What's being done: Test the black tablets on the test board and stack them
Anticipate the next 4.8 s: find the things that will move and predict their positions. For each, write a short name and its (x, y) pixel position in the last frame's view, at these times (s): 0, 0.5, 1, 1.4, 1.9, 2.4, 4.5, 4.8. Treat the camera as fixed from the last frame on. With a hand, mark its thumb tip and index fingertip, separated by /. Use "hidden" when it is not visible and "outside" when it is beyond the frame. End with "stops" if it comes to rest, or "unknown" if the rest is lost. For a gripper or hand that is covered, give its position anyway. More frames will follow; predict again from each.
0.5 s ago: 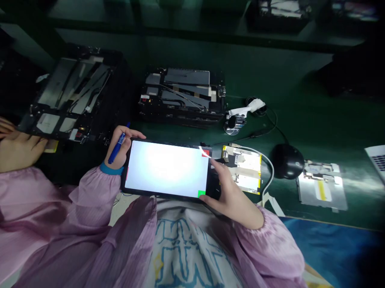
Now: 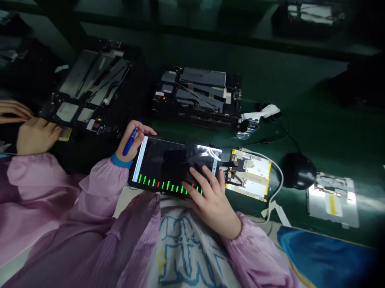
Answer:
black tablet: (176, 168) (176, 168) (176, 167) (176, 167) (176, 167) (175, 165) (177, 178) (173, 167)
right hand: (190, 195)/(182, 185) (189, 196)/(178, 188) (189, 195)/(182, 186) (187, 195)/(177, 186) (179, 195)/(171, 187) (229, 147)/(223, 144) unknown

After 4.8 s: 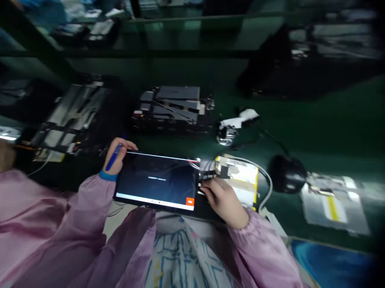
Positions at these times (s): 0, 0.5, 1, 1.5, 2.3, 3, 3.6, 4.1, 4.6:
black tablet: (156, 181) (160, 176) (160, 174) (161, 175) (161, 181) (158, 178) (159, 176) stops
blue pen: (115, 155) (119, 151) (125, 150) (125, 150) (123, 155) (127, 152) (129, 151) stops
thin black cable: (232, 149) (237, 147) (244, 144) (240, 145) (229, 150) (225, 145) (227, 148) stops
white cable: (266, 174) (266, 174) (266, 174) (266, 174) (266, 174) (264, 179) (261, 185) stops
left hand: (126, 147)/(128, 148) (131, 145)/(129, 142) (139, 145)/(131, 141) (137, 144)/(132, 142) (138, 153)/(131, 149) (142, 154)/(132, 148) stops
right hand: (204, 187)/(202, 189) (207, 183)/(206, 186) (209, 181)/(207, 184) (208, 181)/(205, 185) (204, 187)/(200, 185) (232, 152)/(230, 149) (213, 184)/(209, 182) (212, 183)/(207, 183) (209, 185)/(206, 184)

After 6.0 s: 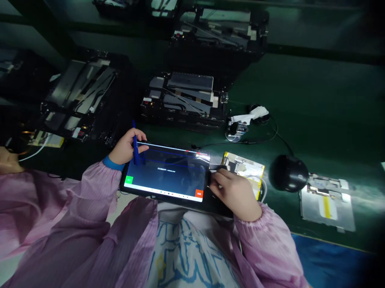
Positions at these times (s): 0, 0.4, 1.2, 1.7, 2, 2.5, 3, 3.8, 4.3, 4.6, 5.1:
blue pen: (135, 144) (133, 144) (128, 146) (128, 149) (127, 149) (127, 147) (127, 146) (127, 144) (126, 144) stops
white cable: (264, 183) (242, 147) (268, 171) stops
left hand: (147, 147)/(139, 140) (147, 146)/(138, 140) (140, 145)/(137, 141) (140, 146)/(137, 141) (140, 146)/(137, 142) (141, 146)/(138, 141) (140, 144)/(138, 139) (141, 142)/(138, 138) (137, 137)/(138, 136) stops
right hand: (215, 180)/(213, 182) (232, 160)/(236, 144) (170, 201)/(168, 186) (177, 200)/(175, 192) (178, 200)/(175, 193) (205, 193)/(213, 173) (229, 169)/(228, 163) stops

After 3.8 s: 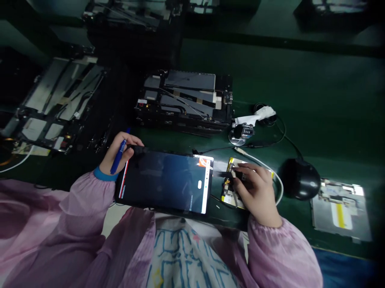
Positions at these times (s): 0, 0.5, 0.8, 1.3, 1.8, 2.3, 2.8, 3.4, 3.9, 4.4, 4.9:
left hand: (135, 151)/(133, 145) (131, 146)/(133, 143) (130, 145)/(132, 141) (129, 144)/(133, 140) (128, 143)/(133, 139) (129, 142)/(132, 137) (130, 143)/(133, 138) (129, 142)/(132, 137) (131, 142)/(133, 136) (131, 143)/(133, 138) (134, 145)/(133, 141)
right hand: (235, 177)/(234, 171) (234, 178)/(233, 172) (233, 178)/(232, 173) (233, 179)/(232, 173) (199, 207)/(212, 178) (242, 185)/(264, 166) (240, 181)/(254, 166) (233, 185)/(227, 174) (233, 184)/(230, 177) (238, 187)/(229, 183) (234, 187)/(228, 186)

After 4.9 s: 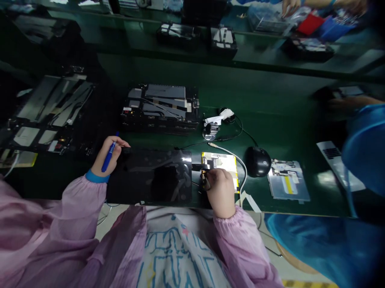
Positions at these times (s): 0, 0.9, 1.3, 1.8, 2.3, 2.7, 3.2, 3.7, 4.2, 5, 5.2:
black tablet: (150, 176) (140, 170) (155, 178) (153, 176) (153, 173) (153, 173) (153, 173) (149, 176) (172, 139) (157, 73) (152, 56)
blue pen: (109, 154) (115, 190) (117, 206) (106, 205) (152, 190) (157, 190) (146, 193) (88, 180) (44, 184) (105, 142) (113, 131)
right hand: (210, 174)/(205, 175) (201, 178)/(191, 179) (198, 189)/(189, 183) (163, 194)/(159, 185) (213, 138)/(212, 142) (201, 153)/(199, 152) (170, 195)/(167, 195) (180, 182)/(185, 165) (228, 142)/(232, 125) unknown

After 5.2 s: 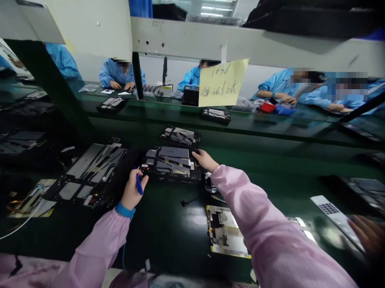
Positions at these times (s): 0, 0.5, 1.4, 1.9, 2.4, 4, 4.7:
black tablet: (171, 161) (173, 220) (170, 237) (170, 237) (168, 238) (180, 251) (173, 238)
blue pen: (139, 184) (113, 237) (127, 241) (126, 241) (123, 235) hidden (116, 238)
left hand: (148, 177)/(142, 176) (132, 219)/(123, 221) (138, 232)/(133, 231) (138, 227)/(130, 230) (138, 223)/(128, 227) unknown
right hand: (191, 151)/(192, 151) (207, 198)/(206, 189) (189, 236)/(185, 231) (181, 246)/(184, 240) (187, 242)/(184, 242) (232, 235)/(218, 221) (230, 225)/(217, 220)

